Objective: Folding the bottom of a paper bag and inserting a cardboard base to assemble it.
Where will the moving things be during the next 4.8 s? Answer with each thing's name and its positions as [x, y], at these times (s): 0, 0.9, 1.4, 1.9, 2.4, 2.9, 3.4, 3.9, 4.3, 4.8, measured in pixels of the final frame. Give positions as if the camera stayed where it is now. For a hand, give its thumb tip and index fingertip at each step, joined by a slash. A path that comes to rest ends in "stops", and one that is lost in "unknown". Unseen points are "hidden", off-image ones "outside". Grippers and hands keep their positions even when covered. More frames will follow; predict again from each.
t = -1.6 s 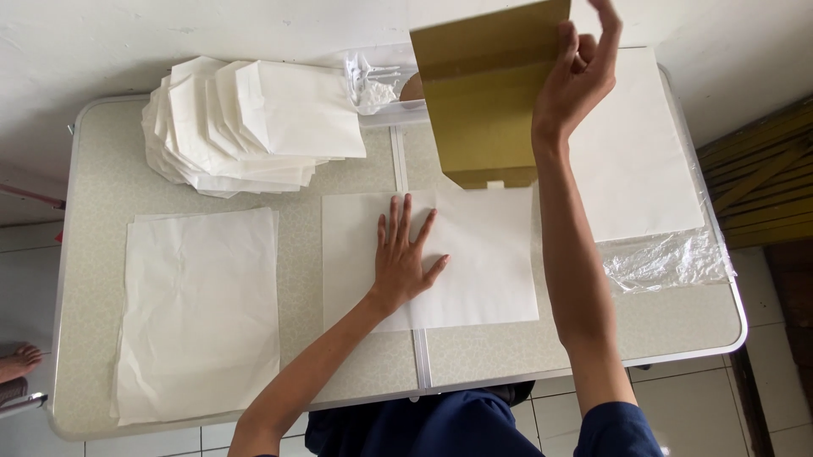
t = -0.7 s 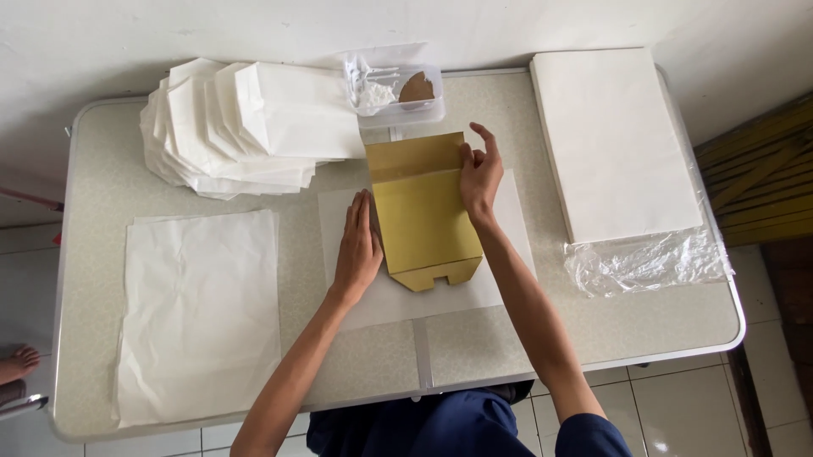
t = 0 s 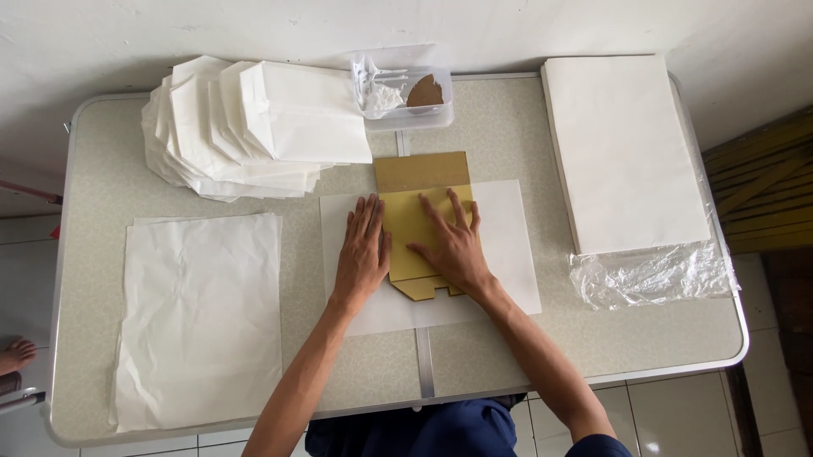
left hand: [388, 234]/[383, 202] [396, 236]/[380, 202] [380, 226]/[368, 199] [345, 235]/[328, 232] [350, 233]/[340, 225] [416, 244]/[381, 204] [404, 236]/[400, 201] [422, 250]/[412, 211] stops
right hand: [405, 246]/[421, 195] [411, 241]/[420, 197] [410, 242]/[421, 196] [411, 241]/[423, 196] [411, 241]/[423, 196] [418, 235]/[428, 191] [427, 231]/[446, 184] [475, 215]/[480, 174] [474, 206]/[499, 173] [469, 241]/[469, 175]

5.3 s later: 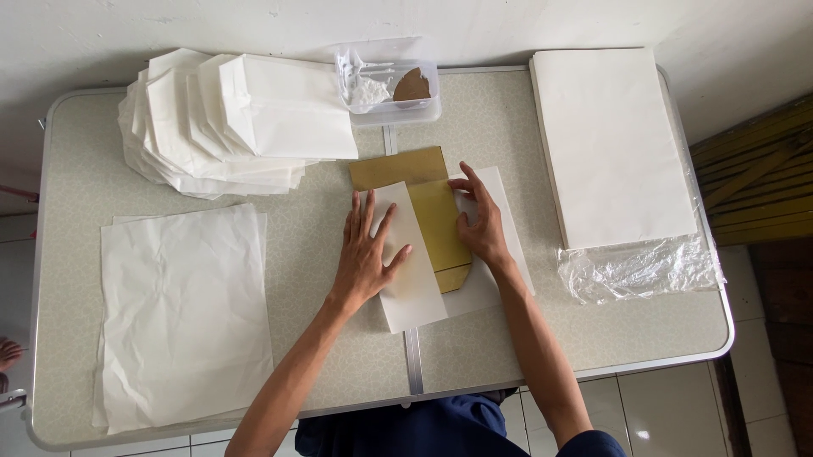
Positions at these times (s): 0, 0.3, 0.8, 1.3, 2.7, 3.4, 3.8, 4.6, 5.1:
gold cardboard template: [412, 222] [411, 223] [410, 224] [410, 226] [409, 222] [411, 223] [411, 221] [413, 203] [414, 209]
white paper sheet: [424, 249] [423, 250] [424, 249] [423, 252] [431, 247] [434, 249] [433, 246] [437, 238] [439, 238]
left hand: [412, 249]/[395, 207] [411, 249]/[396, 206] [417, 261]/[396, 206] [326, 242]/[330, 191] [409, 247]/[393, 208] [420, 263]/[407, 216] [422, 262]/[409, 216] [423, 261]/[408, 217] [413, 256]/[409, 221]
right hand: [468, 221]/[463, 164] [469, 224]/[456, 167] [450, 235]/[439, 185] [420, 269]/[427, 185] [419, 265]/[440, 175] [419, 261]/[447, 171] [419, 247]/[453, 167] [422, 224]/[451, 165] [450, 210]/[449, 170]

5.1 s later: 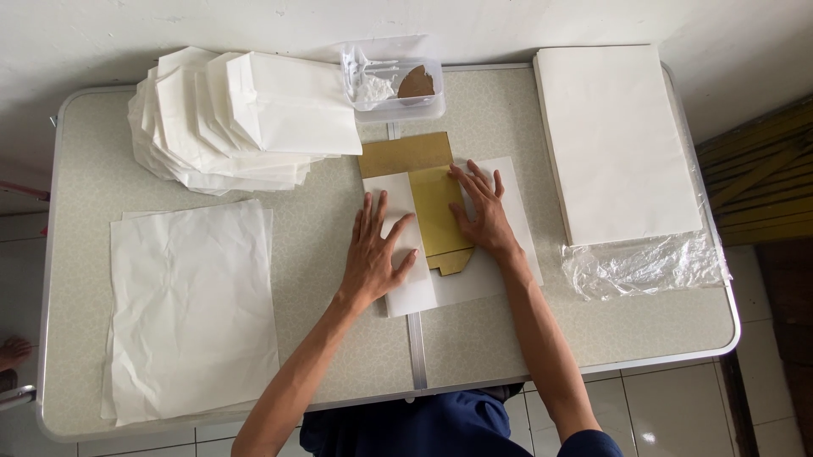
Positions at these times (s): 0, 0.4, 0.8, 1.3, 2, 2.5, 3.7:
left hand: [416, 253]/[412, 217] [416, 256]/[413, 214] [417, 257]/[415, 216] [426, 262]/[419, 214] [432, 263]/[420, 213] [442, 266]/[416, 206] [405, 236]/[401, 200]
right hand: [453, 208]/[452, 167] [449, 207]/[459, 163] [443, 214]/[457, 163] [442, 215]/[455, 164] [441, 214]/[456, 162] [439, 216]/[455, 163] [427, 192]/[421, 150]

